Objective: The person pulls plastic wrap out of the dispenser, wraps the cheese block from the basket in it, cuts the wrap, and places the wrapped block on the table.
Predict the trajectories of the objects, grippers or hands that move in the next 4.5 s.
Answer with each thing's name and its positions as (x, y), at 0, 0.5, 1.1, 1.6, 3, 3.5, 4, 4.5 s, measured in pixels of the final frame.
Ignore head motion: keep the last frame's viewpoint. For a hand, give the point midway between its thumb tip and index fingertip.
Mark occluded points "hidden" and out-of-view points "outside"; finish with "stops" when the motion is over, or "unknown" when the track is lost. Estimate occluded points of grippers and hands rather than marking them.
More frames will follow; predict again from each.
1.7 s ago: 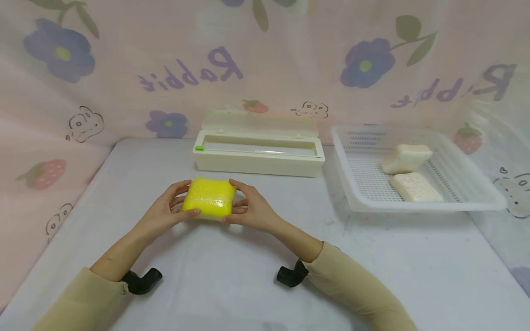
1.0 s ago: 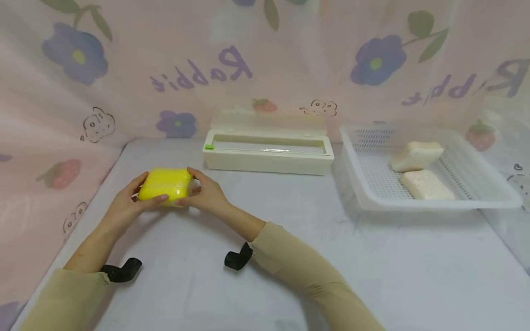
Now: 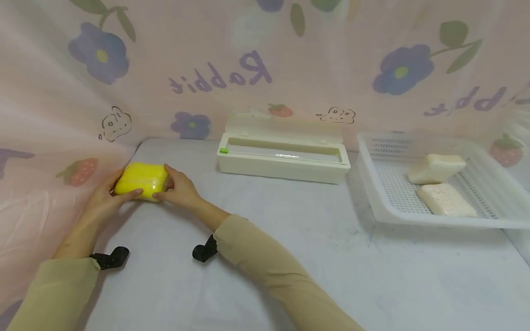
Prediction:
yellow wrapped cheese block: (142, 181) (142, 182) (153, 182) (165, 182) stops
left hand: (131, 178) (129, 178) (159, 166) (197, 172) (241, 153) (244, 149) (247, 153) (248, 152)
right hand: (160, 181) (162, 184) (197, 192) (226, 190) (319, 157) (319, 153) (312, 157) (312, 158)

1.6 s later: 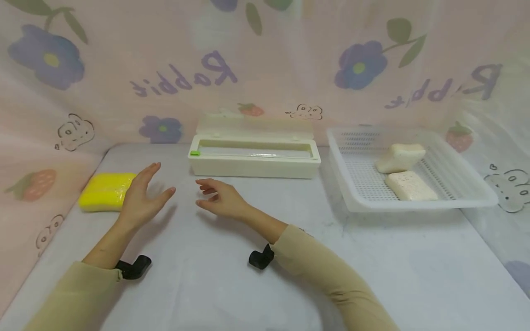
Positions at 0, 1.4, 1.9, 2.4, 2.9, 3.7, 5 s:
left hand: (166, 176) (211, 154) (215, 150) (218, 154) (219, 153) (221, 145) (213, 131)
right hand: (198, 193) (290, 154) (290, 150) (284, 154) (284, 156) (287, 147) (298, 131)

